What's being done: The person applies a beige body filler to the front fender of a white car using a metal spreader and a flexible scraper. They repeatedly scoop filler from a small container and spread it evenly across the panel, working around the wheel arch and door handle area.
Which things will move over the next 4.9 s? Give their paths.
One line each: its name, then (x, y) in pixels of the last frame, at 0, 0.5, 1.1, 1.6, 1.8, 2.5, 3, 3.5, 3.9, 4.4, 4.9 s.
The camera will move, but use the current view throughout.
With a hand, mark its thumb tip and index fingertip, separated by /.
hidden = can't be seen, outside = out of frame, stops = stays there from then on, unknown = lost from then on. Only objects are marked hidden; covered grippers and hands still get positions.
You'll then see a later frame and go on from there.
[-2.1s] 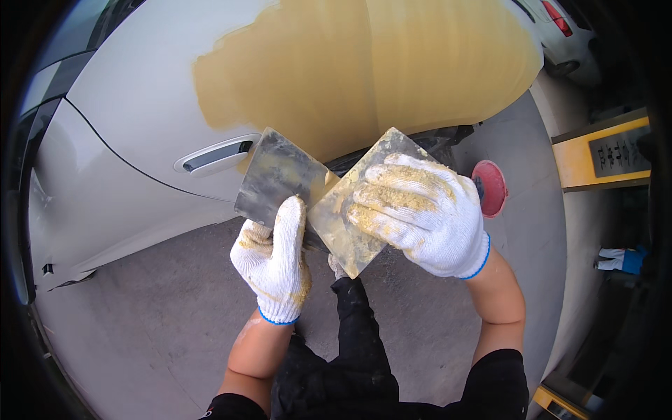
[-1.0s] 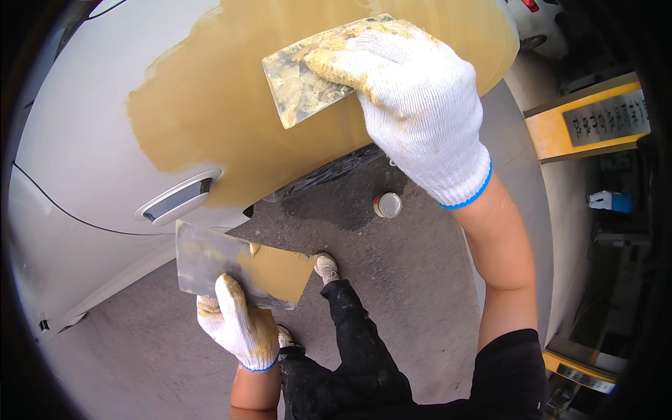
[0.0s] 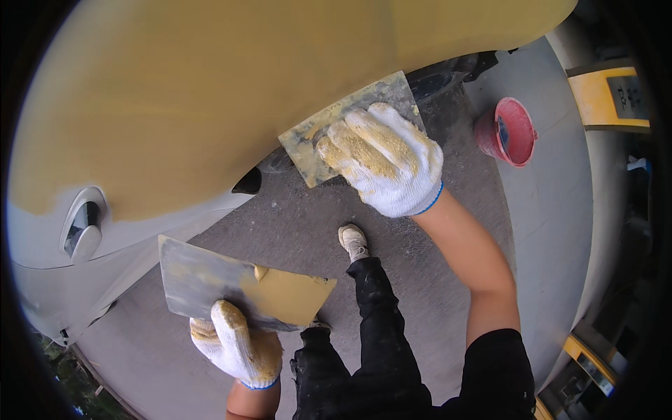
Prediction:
gray metal spreader plate: (242, 286) (255, 276) (260, 279) (261, 280) (261, 283) (251, 293) (308, 224) (189, 197) (180, 253) (241, 252) (249, 266)
filler-coated flexible scraper: (352, 128) outside outside outside (319, 36) (335, 115) (424, 219) (407, 289) hidden outside (387, 48)
left hand: (212, 303)/(212, 277) (230, 292)/(228, 269) (236, 294)/(234, 272) (237, 296)/(237, 272) (237, 299)/(236, 275) (220, 311)/(223, 287) (273, 246)/(271, 218) (147, 241)/(154, 204) (142, 284)/(144, 242) (198, 283)/(202, 239) (213, 286)/(220, 258)
right hand: (349, 161)/(336, 143) (527, 15)/outside unknown

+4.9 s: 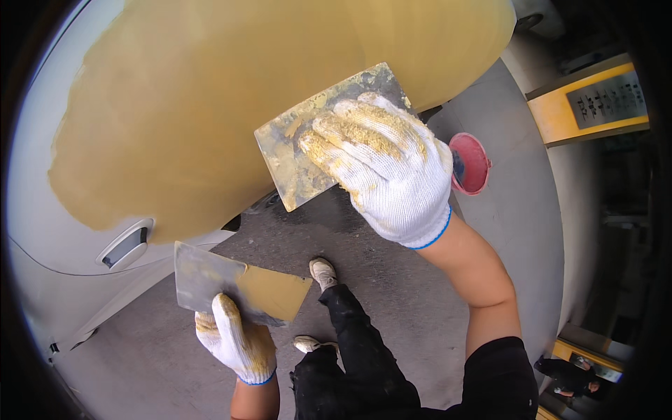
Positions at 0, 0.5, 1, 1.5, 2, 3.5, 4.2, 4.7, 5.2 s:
gray metal spreader plate: (239, 285) (241, 291) (244, 290) (244, 293) (243, 293) (208, 270) (199, 288) (248, 204) (185, 252)
filler-coated flexible scraper: (332, 133) (316, 167) (367, 148) (295, 101) (197, 53) (353, 157) (315, 175) (459, 144) outside
left hand: (213, 299)/(216, 279) (218, 302)/(216, 286) (223, 302)/(221, 285) (225, 306)/(223, 289) (224, 306)/(222, 287) (182, 287)/(180, 258) (173, 303)/(174, 273) (226, 228)/(217, 194) (144, 277)/(148, 238)
right hand: (355, 169)/(320, 139) (319, 198)/(302, 185) (390, 155)/(374, 136) (257, 4)/outside (241, 26)/(207, 17) (394, 160)/(364, 144) (323, 194)/(291, 169) (445, 170)/(431, 140) (452, 4)/outside

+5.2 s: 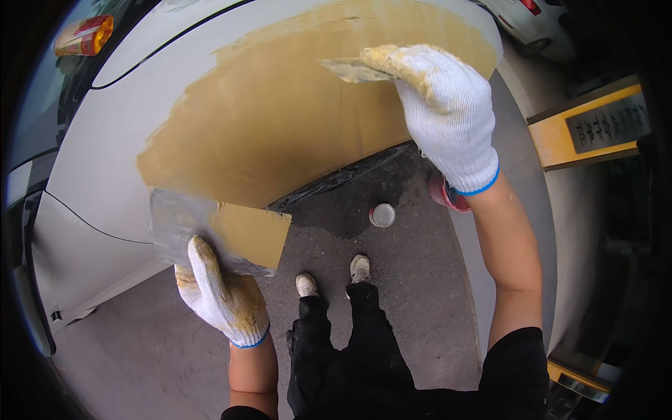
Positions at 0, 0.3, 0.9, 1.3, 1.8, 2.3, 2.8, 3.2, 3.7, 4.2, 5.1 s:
gray metal spreader plate: (218, 232) (239, 253) (261, 254) (254, 266) (253, 269) (268, 267) (265, 268) (264, 270) (261, 272) (259, 275) (284, 270)
filler-coated flexible scraper: (360, 69) (314, 30) (339, 130) (332, 161) (327, 174) (336, 58) (301, 42) (307, 94) (320, 144) (317, 168) (355, 26)
left hand: (190, 245)/(192, 221) (215, 264)/(213, 243) (235, 264)/(233, 249) (235, 273)/(229, 258) (237, 275)/(227, 260) (250, 275)/(246, 259) (246, 276)/(242, 260) (245, 277)/(243, 260) (242, 279)/(240, 261) (242, 280)/(235, 266) (269, 277)/(266, 262)
right hand: (397, 81)/(364, 65) (357, 27)/(330, 17) (355, 146)/(339, 127) (333, 186)/(324, 171) (326, 188)/(320, 177) (382, 62)/(360, 48) (338, 40)/(318, 26) (339, 102)/(317, 86) (333, 168)/(310, 145) (315, 194)/(307, 175) (391, 34)/(371, 21)

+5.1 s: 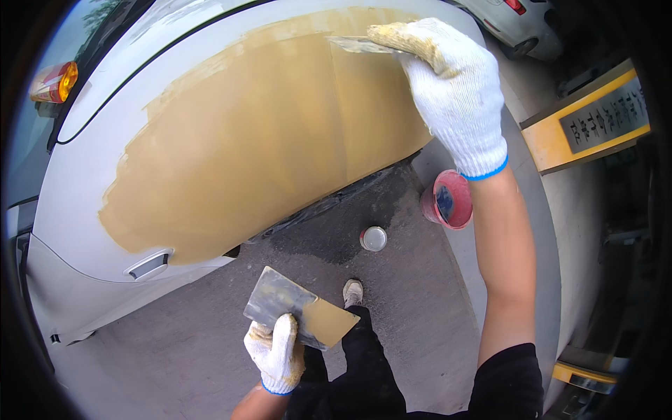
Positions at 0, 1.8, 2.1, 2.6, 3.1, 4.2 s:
gray metal spreader plate: (298, 310) (353, 388) outside (379, 417) (529, 401) (605, 236)
filler-coated flexible scraper: (370, 45) (412, 365) (363, 361) (434, 387) (554, 386) (617, 243)
left hand: (284, 319)/(278, 301) (345, 413)/(352, 337) outside/(329, 397) outside/(365, 408) (531, 411)/(530, 390) (609, 229)/(602, 226)
right hand: (409, 55)/(388, 40) (416, 371)/(396, 344) (361, 378)/(346, 361) (454, 386)/(443, 366) (557, 384)/(556, 376) (613, 248)/(613, 241)

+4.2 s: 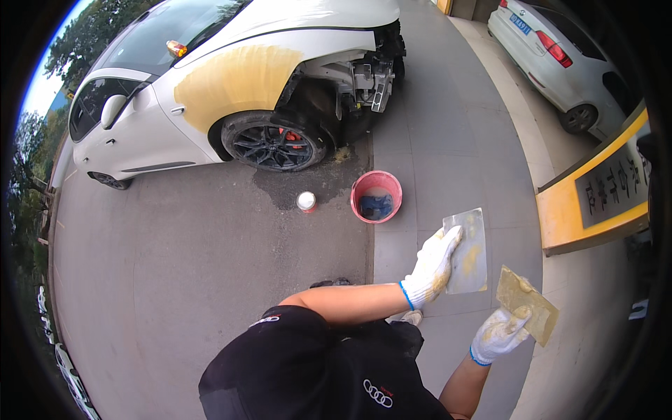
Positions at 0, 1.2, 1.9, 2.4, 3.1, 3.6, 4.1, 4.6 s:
gray metal spreader plate: (465, 251) (208, 194) (227, 151) (409, 264) (592, 264) (614, 305) (632, 291) (643, 241)
filler-coated flexible scraper: (527, 306) (239, 55) (244, 148) (391, 328) (590, 292) (628, 315) hidden (642, 254)
left hand: (466, 232)/(466, 232) (201, 189)/(207, 191) (221, 148)/(225, 148) (400, 265)/(416, 243) (592, 268)/(592, 256) (616, 306)/(615, 302) (634, 288)/(633, 286) (645, 239)/(643, 233)
right hand: (510, 309)/(517, 296) (244, 53)/(241, 54) (245, 145)/(245, 145) (432, 288)/(424, 267) (593, 293)/(592, 290) (629, 313)/(629, 310) unknown

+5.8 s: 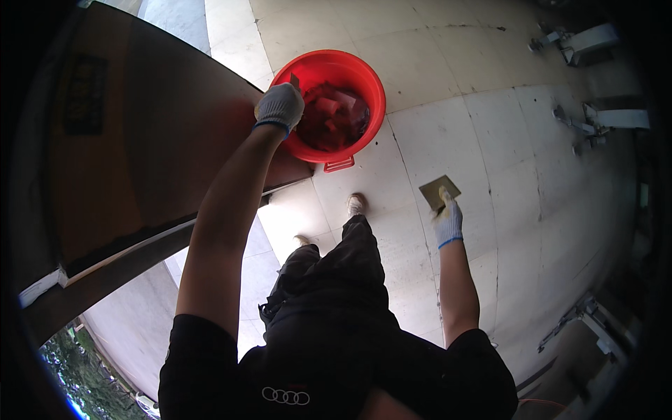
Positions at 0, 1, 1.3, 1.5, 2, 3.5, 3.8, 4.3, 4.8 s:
gray metal spreader plate: (293, 83) (234, 254) (189, 295) (161, 287) (133, 300) (130, 227) (133, 224) (132, 224) (133, 232)
filler-coated flexible scraper: (440, 193) (248, 283) (168, 283) (139, 262) (118, 294) (139, 216) (139, 216) (136, 218) (129, 216)
left hand: (298, 91)/(289, 99) (224, 256)/(231, 250) (174, 281)/(182, 280) (154, 288)/(159, 285) (127, 298)/(130, 292) (127, 227)/(129, 224) (130, 224)/(131, 221) (130, 224)/(132, 221) (131, 232)/(133, 231)
right hand: (441, 188)/(440, 183) (243, 277)/(242, 275) (163, 280)/(166, 279) (135, 262)/(139, 262) (114, 293)/(118, 293) (137, 218)/(140, 216) (138, 217)/(140, 215) (134, 218)/(136, 216) (128, 217)/(129, 214)

